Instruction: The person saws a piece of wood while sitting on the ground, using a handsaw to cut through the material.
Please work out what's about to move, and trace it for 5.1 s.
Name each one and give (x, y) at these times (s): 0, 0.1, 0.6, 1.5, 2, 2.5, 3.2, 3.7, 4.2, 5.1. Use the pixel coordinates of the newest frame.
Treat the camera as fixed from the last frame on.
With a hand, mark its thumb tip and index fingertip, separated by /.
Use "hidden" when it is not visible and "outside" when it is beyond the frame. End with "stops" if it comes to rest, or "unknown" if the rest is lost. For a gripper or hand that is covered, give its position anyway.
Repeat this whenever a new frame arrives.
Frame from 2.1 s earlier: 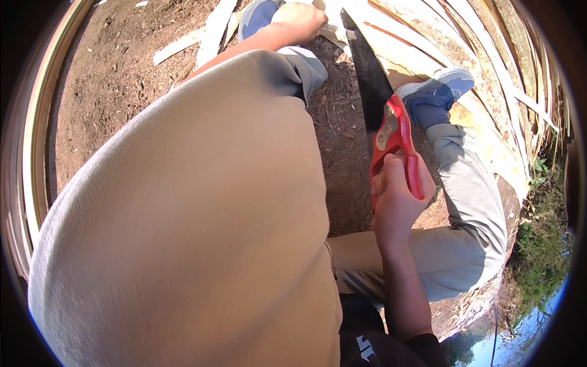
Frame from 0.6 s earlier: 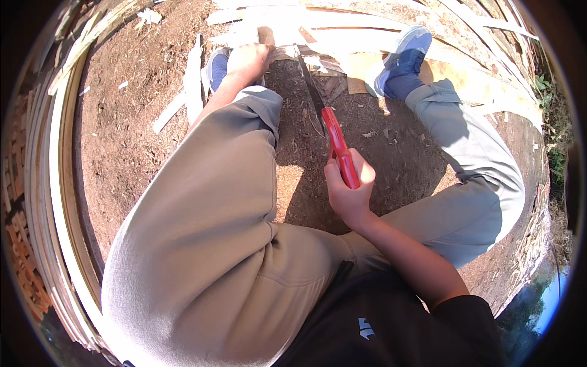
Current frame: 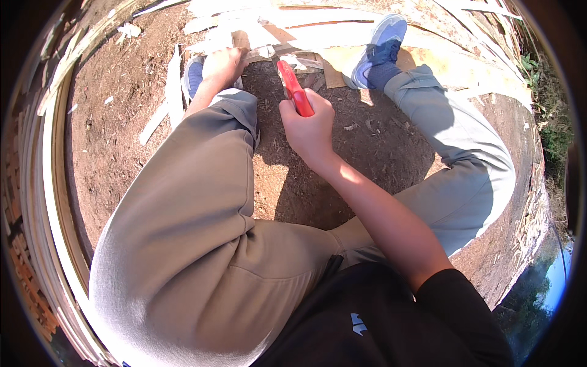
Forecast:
red-handled handsaw: (285, 72) (277, 74) (302, 121) (298, 108) (287, 79) (284, 86) (276, 76) (295, 111) (287, 95) (276, 70)
long pale wooden strip: (266, 53) (257, 55) (257, 55) (250, 55) (263, 53) (257, 55) (256, 54) (251, 56) (249, 56) (256, 52)
left hand: (243, 64)/(241, 55) (236, 67)/(235, 59) (234, 65)/(232, 57) (233, 66)/(231, 60) (236, 63)/(233, 58) (239, 61)/(237, 55) (239, 61)/(238, 53) (232, 64)/(230, 58) (230, 64)/(230, 56) (237, 64)/(232, 57)
right hand: (288, 112)/(301, 122) (285, 119)/(298, 130) (307, 163)/(313, 169) (301, 147)/(311, 156) (289, 120)/(293, 126) (296, 128)/(301, 134) (286, 116)/(296, 123) (302, 149)/(313, 155) (301, 135)/(314, 143) (281, 114)/(294, 121)

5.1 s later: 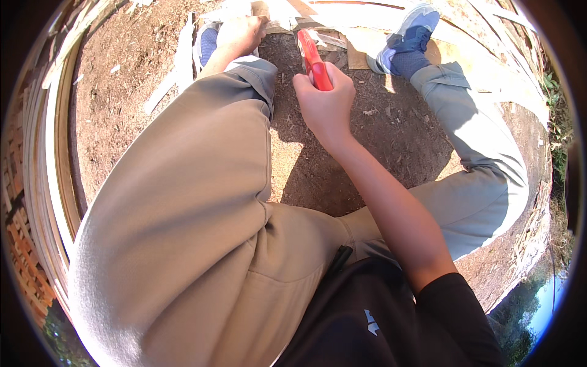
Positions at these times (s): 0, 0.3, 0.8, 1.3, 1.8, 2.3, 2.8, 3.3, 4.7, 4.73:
red-handled handsaw: (305, 42) (310, 45) (316, 57) (324, 93) (303, 54) (310, 71) (327, 96) (305, 47) (339, 81) (339, 87)
right hand: (306, 90)/(319, 99) (316, 94)/(327, 103) (313, 113)/(325, 124) (319, 131)/(329, 140) (303, 103)/(311, 110) (313, 121)/(323, 129) (325, 139)/(334, 147) (313, 93)/(321, 100) (339, 163)/(353, 163) (336, 170)/(352, 169)

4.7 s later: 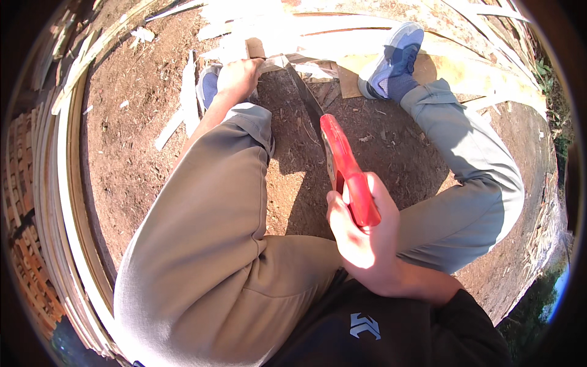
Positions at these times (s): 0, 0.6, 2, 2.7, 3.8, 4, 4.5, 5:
red-handled handsaw: (327, 125) (333, 121) (326, 109) (305, 94) (302, 98) (313, 120) (296, 114) (304, 97)
right hand: (330, 200)/(343, 198) (345, 176)/(346, 170) (359, 147)/(361, 163) (336, 111)/(337, 132) (321, 125)/(322, 136) (331, 154)/(333, 164) (306, 159)/(312, 166) (305, 134)/(314, 146)

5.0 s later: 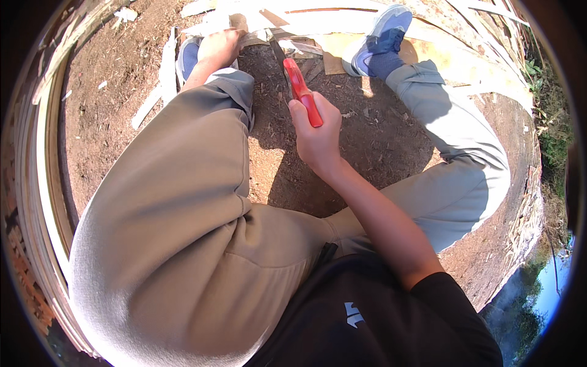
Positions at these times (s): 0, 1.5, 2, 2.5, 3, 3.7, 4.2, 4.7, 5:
red-handled handsaw: (290, 66) (293, 72) (308, 95) (308, 83) (358, 151) (357, 75) (351, 73) (358, 72) (358, 70)
long pale wooden strip: (262, 36) (264, 36) (260, 37) (266, 36) (261, 37) (270, 39) (274, 36) stops
left hand: (238, 45)/(239, 38) (245, 40)/(245, 33) (240, 44)/(241, 36) (244, 41)/(247, 35) (236, 45)/(240, 39) (242, 47)/(240, 37) (248, 51)/(247, 34) stops
right hand: (289, 104)/(297, 116) (298, 115)/(305, 124) (306, 138)/(318, 146) (319, 130)/(325, 140) (393, 230)/(393, 234) (360, 125)/(377, 135) (350, 131)/(368, 140) (356, 126)/(374, 134) (358, 125)/(378, 133)

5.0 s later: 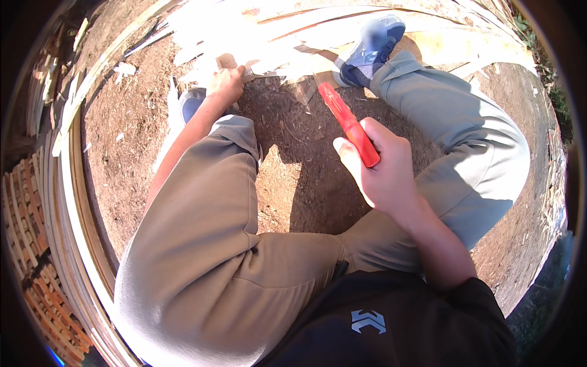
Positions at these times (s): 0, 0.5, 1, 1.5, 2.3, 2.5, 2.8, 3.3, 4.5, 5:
red-handled handsaw: (327, 92) (326, 88) (323, 88) (318, 92) (305, 107) (305, 112) (290, 113) (272, 93) (291, 120) (294, 120)
right hand: (340, 145)/(361, 148) (345, 143)/(363, 146) (350, 147)/(365, 153) (344, 148)/(361, 156) (336, 151)/(344, 161) (330, 159)/(337, 168) (312, 158)/(323, 170) (289, 127)/(296, 135) (310, 160)/(317, 167) (315, 168)/(325, 171)

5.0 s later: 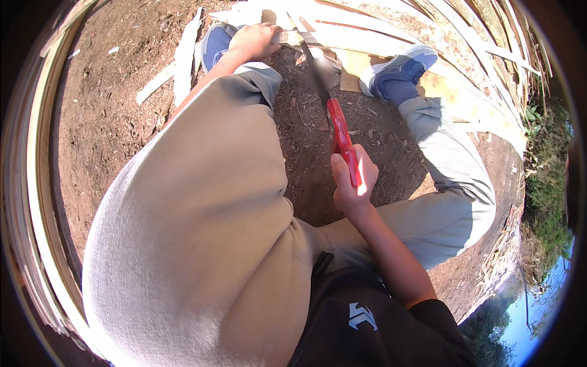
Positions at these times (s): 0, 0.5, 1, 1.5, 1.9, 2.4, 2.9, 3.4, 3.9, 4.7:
red-handled handsaw: (331, 104) (330, 96) (321, 108) (330, 94) (320, 93) (319, 115) (352, 153) (333, 81) (337, 99) (323, 92)
left hand: (276, 46)/(278, 31) (280, 43)/(292, 21) (276, 44)/(287, 25) (272, 44)/(280, 26) (275, 45)/(279, 29) (273, 44)/(278, 29) (273, 46)/(277, 30) (274, 44)/(284, 21) (274, 44)/(289, 22) (272, 41)/(282, 16)
right hand: (332, 158)/(340, 164) (332, 145)/(336, 153) (317, 165)/(324, 172) (335, 143)/(338, 151) (322, 141)/(332, 146) (321, 169)/(333, 168) (358, 214)/(370, 217) (337, 124)/(341, 133) (345, 146)/(349, 155) (327, 138)/(330, 145)

